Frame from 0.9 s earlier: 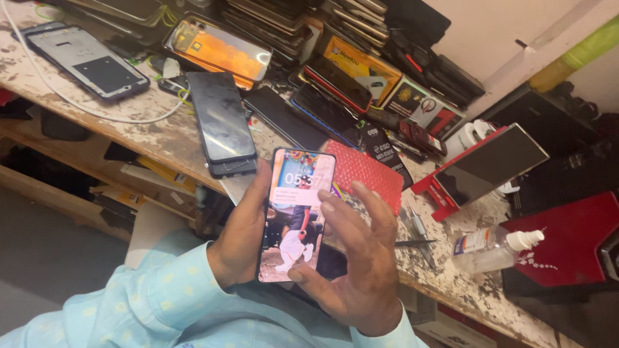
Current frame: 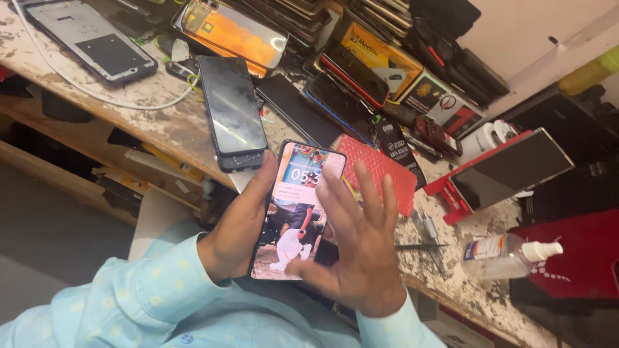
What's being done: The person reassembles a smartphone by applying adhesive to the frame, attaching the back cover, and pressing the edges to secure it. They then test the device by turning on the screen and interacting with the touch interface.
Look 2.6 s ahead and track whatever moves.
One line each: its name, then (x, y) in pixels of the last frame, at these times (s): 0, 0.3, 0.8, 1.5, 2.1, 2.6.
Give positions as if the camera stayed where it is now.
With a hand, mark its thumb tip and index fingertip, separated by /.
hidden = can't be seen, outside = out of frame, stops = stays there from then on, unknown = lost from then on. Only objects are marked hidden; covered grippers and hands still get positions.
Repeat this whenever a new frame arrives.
smartphone with lit screen: (297, 212) (298, 200) stops
left hand: (268, 158)/(323, 171) (259, 145)/(326, 161) (261, 144)/(329, 163) (261, 148)/(328, 159) (261, 149)/(328, 163) (262, 144)/(331, 166)
right hand: (284, 269)/(324, 186) (302, 324)/(336, 240) (292, 324)/(320, 247) (269, 334)/(311, 269) outside/(318, 287) (276, 345)/(313, 283)

